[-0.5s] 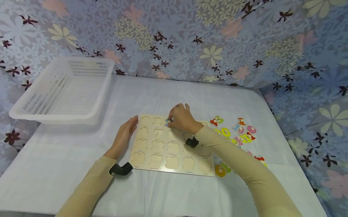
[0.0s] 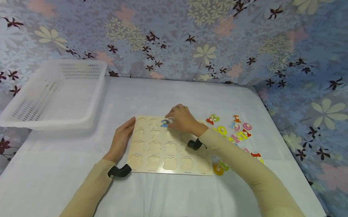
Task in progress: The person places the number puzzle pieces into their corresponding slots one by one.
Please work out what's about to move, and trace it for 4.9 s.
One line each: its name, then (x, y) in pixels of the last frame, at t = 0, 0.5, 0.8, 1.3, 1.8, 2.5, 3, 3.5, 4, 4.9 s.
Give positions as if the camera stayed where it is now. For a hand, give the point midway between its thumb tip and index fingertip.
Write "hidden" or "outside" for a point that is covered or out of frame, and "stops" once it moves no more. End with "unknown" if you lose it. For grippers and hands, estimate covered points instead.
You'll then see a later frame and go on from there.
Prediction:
orange number 1 puzzle piece: (237, 119) (237, 119) (237, 119) (238, 118) (237, 118) (217, 108) (154, 121) stops
right hand: (173, 123) (236, 121) (244, 118) (240, 118) (239, 119) (218, 110) (159, 122) (156, 124) (168, 127) (250, 125)

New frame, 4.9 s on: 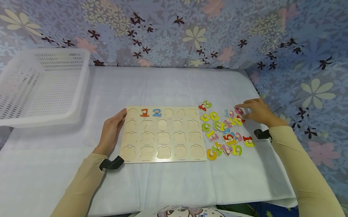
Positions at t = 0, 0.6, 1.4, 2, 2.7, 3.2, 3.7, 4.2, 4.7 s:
pink number 0 puzzle piece: (239, 111) (234, 106) (141, 112) (130, 112) stops
blue and pink number 10 puzzle piece: (229, 113) (229, 113) (229, 113) (229, 113) (229, 113) (229, 113) (229, 113) (228, 112) (206, 111)
right hand: (242, 111) (235, 107) (145, 113) (136, 114) (154, 116) (212, 111) (231, 114) (231, 113) (209, 114)

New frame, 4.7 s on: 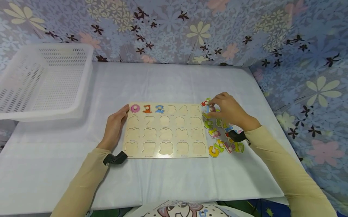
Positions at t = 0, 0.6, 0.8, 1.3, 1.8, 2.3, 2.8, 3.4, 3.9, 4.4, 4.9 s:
blue and pink number 10 puzzle piece: (209, 108) (195, 121) stops
yellow and red number 11 puzzle piece: (242, 118) (242, 118) (242, 118) (242, 118) (243, 118) (244, 117) (217, 119) (146, 130) (131, 133) stops
right hand: (212, 111) (197, 123) (197, 123) (215, 120) (243, 119) (244, 119) (218, 121) (150, 133) (136, 134) stops

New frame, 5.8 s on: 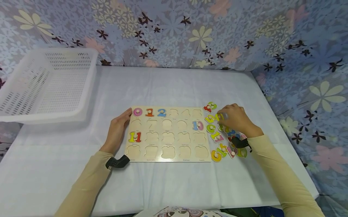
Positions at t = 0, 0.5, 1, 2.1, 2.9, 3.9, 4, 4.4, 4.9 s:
yellow number 8 puzzle piece: (220, 117) (219, 114) (201, 110) (167, 124) stops
pink and yellow number 14 puzzle piece: (235, 124) (235, 124) (235, 124) (235, 124) (236, 124) (216, 117) (203, 117) (168, 134) (183, 136)
right hand: (221, 118) (220, 116) (201, 112) (171, 125) (235, 123) (218, 118) (205, 119) (172, 134) (187, 137)

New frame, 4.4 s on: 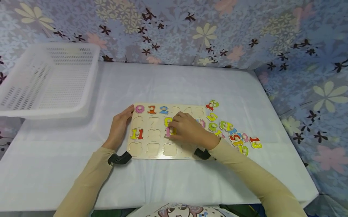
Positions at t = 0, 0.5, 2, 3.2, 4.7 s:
pink and yellow number 14 puzzle piece: (170, 132) (185, 134) stops
red and yellow number 18 puzzle piece: (255, 143) (255, 143) hidden (247, 130) (159, 148)
right hand: (175, 132) (189, 135) (251, 135) (246, 131) (161, 147)

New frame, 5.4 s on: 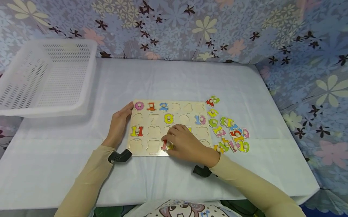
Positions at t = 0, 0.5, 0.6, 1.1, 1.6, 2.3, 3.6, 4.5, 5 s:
blue and pink number 20 puzzle piece: (243, 132) (243, 132) (243, 132) (243, 132) (243, 132) (244, 131) (202, 130) (195, 141) (204, 145)
right hand: (169, 145) (172, 147) (172, 147) (174, 147) (205, 131) (247, 132) (204, 131) (198, 141) (205, 146)

